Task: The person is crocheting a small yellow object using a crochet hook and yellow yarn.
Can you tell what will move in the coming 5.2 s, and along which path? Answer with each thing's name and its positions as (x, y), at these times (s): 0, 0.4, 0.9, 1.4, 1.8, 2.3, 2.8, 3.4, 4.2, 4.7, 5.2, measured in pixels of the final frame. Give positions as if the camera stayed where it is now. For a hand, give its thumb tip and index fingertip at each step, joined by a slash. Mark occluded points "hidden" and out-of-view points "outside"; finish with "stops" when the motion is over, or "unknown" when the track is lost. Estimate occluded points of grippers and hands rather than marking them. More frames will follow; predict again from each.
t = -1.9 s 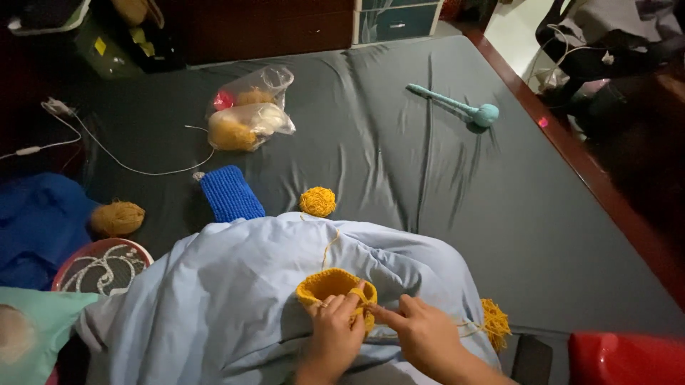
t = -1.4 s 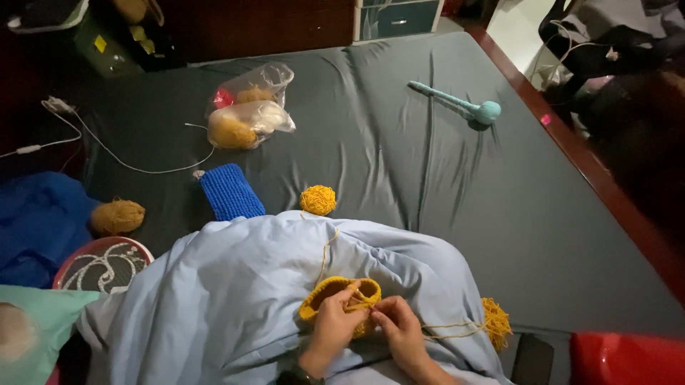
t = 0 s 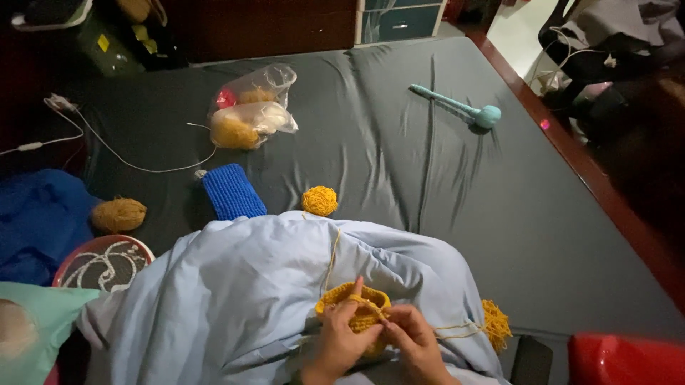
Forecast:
yellow crocheted piece: (355, 312) (361, 331) (360, 344) (364, 343) (359, 330) (342, 297) (360, 322) (348, 305) (363, 338) (368, 346) (353, 323)
metal crochet hook: (381, 317) (379, 316) (387, 326) (378, 325) (374, 329) (376, 321) (377, 315) (382, 315) (387, 324) (373, 328) (376, 326)
left hand: (381, 327)/(359, 279) (364, 331)/(351, 324) (357, 341)/(358, 330) (371, 343)/(390, 331) (359, 333)/(378, 313) (373, 325)/(374, 289) (353, 320)/(364, 295) (380, 329)/(369, 288) (357, 342)/(354, 326) (371, 346)/(391, 333) (362, 335)/(356, 335)
right hand: (389, 325)/(386, 316) (396, 327)/(389, 318) (402, 330)/(397, 323) (393, 338)/(381, 321) (399, 331)/(380, 325) (387, 324)/(382, 314) (389, 326)/(385, 318) (386, 322)/(385, 323) (412, 325)/(400, 322) (397, 336)/(381, 328) (403, 332)/(380, 323)

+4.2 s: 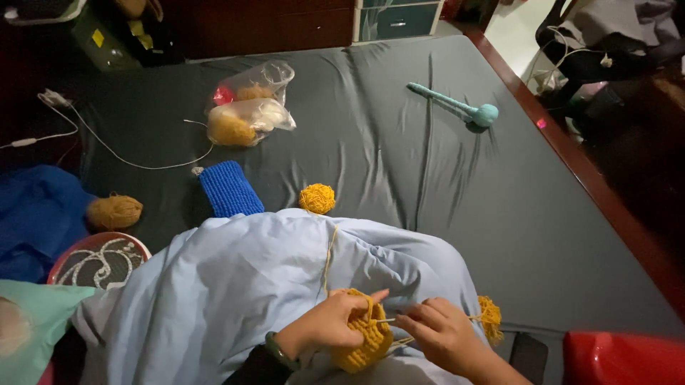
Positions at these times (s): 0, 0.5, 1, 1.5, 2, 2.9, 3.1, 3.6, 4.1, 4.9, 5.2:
yellow crocheted piece: (362, 334) (366, 342) (352, 319) (346, 301) (361, 322) (355, 329) (358, 338) (358, 347) (366, 346) (343, 296) (349, 306)
metal crochet hook: (385, 320) (372, 324) (374, 322) (371, 316) (369, 309) (378, 311) (382, 317) (400, 318) (373, 326) (365, 312) (363, 307)
left hand: (355, 337)/(352, 322) (370, 341)/(389, 328) (360, 331)/(354, 330) (370, 319)/(366, 281) (351, 318)/(352, 317) (366, 332)/(353, 319) (359, 338)/(379, 283) (356, 353)/(360, 338) (373, 348)/(382, 333) (369, 316)/(366, 290) (358, 317)/(363, 286)
right hand: (411, 321)/(398, 318) (395, 332)/(379, 323) (402, 327)/(378, 319) (385, 319)/(377, 308) (394, 317)/(374, 309) (391, 319)/(385, 316) (396, 319)/(390, 317) (413, 325)/(402, 323) (396, 332)/(382, 324) (376, 312)/(380, 312) (381, 318)/(378, 315)

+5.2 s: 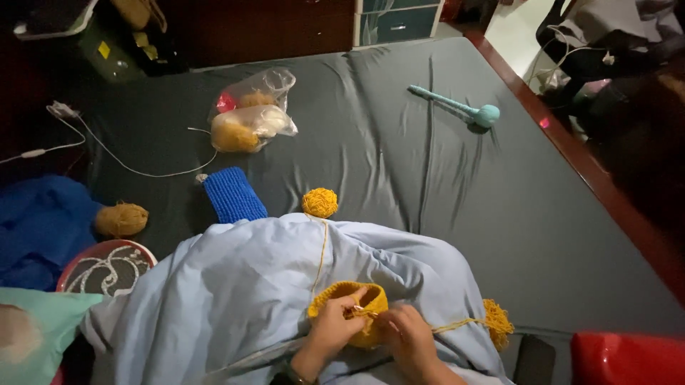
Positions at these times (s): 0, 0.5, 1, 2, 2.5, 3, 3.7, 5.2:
yellow crocheted piece: (353, 310) (365, 309) (352, 303) (368, 340) (354, 244) (421, 290) (373, 346) (356, 303)
metal crochet hook: (367, 311) (378, 315) (384, 317) (399, 329) (359, 269) (433, 274) (379, 335) (377, 314)
left hand: (363, 321)/(367, 290) (363, 334)/(364, 332) (383, 329)/(370, 287) (366, 348)/(400, 316) (365, 289)/(346, 248) (371, 312)/(385, 306) (326, 288)/(326, 293) (359, 328)/(376, 304)
right hand: (386, 322)/(382, 319) (398, 334)/(384, 313) (393, 321)/(385, 311) (417, 326)/(420, 330) (388, 280)/(370, 271) (466, 286)/(444, 275) (403, 337)/(384, 332) (401, 319)/(382, 311)

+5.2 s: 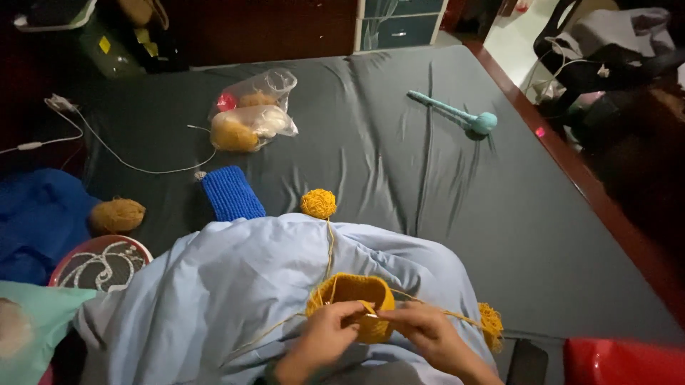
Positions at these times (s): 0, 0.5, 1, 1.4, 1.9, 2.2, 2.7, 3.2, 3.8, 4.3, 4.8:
yellow crocheted piece: (353, 305) (354, 317) (345, 308) (344, 300) (350, 313) (355, 316) (353, 314) (360, 330) (357, 336) (353, 325) (344, 302)
metal crochet hook: (374, 315) (371, 323) (366, 321) (361, 319) (376, 330) (360, 323) (375, 316) (376, 317) (385, 335) (359, 328) (361, 314)
left hand: (355, 329)/(372, 306) (353, 329)/(366, 312) (371, 330)/(367, 309) (364, 323)/(359, 306) (354, 335)/(362, 322) (356, 339)/(361, 330) (373, 337)/(366, 306) (363, 330)/(365, 282) (358, 347)/(385, 319) (350, 337)/(346, 337) (356, 321)/(362, 293)
right hand: (398, 322)/(378, 313) (397, 329)/(375, 323) (379, 330)/(380, 325) (372, 326)/(374, 323) (391, 338)/(388, 332) (395, 343)/(365, 320) (381, 327)/(382, 327) (388, 324)/(386, 314) (399, 337)/(405, 337) (380, 332)/(364, 326) (387, 326)/(364, 315)

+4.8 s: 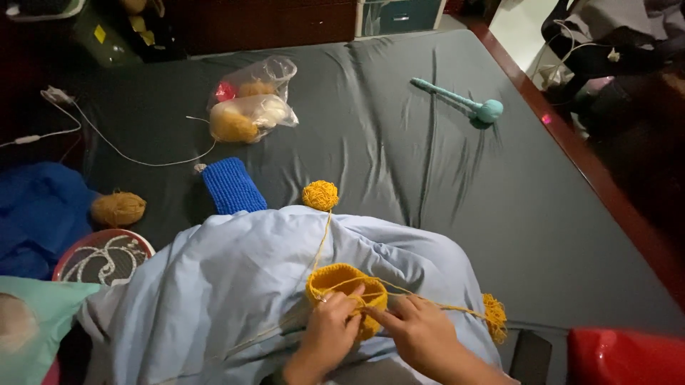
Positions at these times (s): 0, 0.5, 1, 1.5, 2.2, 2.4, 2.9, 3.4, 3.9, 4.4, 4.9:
yellow crocheted piece: (347, 296) (356, 288) (356, 302) (359, 299) (364, 318) (365, 321) (368, 313) (367, 333) (361, 341) (365, 336) (342, 315)
metal crochet hook: (364, 308) (365, 304) (384, 317) (379, 308) (380, 314) (368, 313) (377, 314) (387, 311) (395, 325) (359, 320) (361, 311)
left hand: (358, 314)/(365, 287) (367, 310)/(360, 282) (357, 314)/(371, 289) (369, 319)/(375, 293) (364, 318)/(364, 311) (361, 319)/(358, 322) (370, 326)/(370, 277) (364, 328)/(355, 321) (366, 337)/(373, 333) (354, 342)/(361, 329) (348, 323)/(345, 315)
right hand: (389, 320)/(366, 309) (376, 313)/(377, 311) (397, 327)/(398, 323) (399, 325)/(382, 306) (389, 319)/(376, 310) (388, 323)/(374, 313) (389, 322)/(387, 320) (404, 319)/(394, 313) (413, 325)/(415, 330) (386, 323)/(366, 314) (390, 317)/(364, 311)

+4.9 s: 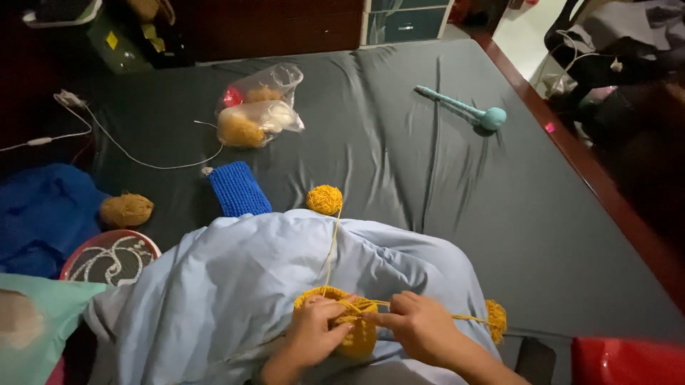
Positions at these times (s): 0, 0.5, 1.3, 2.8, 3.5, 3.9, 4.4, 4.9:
yellow crocheted piece: (345, 320) (348, 294) (371, 317) (372, 341) (385, 347) (413, 355) (404, 345) (401, 350)
metal crochet hook: (364, 315) (368, 318) (376, 323) (391, 326) (373, 330) (438, 378) (395, 340) (394, 346)
left hand: (350, 327)/(348, 319) (373, 318)/(373, 304) (361, 336)/(359, 337) (355, 349)/(396, 303) (372, 336)/(391, 316) (319, 281)/(321, 250) (325, 293)/(312, 300) (387, 333)/(406, 301)
right hand: (393, 322)/(367, 316) (384, 313)/(381, 312) (398, 332)/(383, 316) (413, 327)/(399, 326) (405, 330)/(382, 325) outside/(456, 375) (422, 336)/(400, 333) (425, 338)/(400, 342)

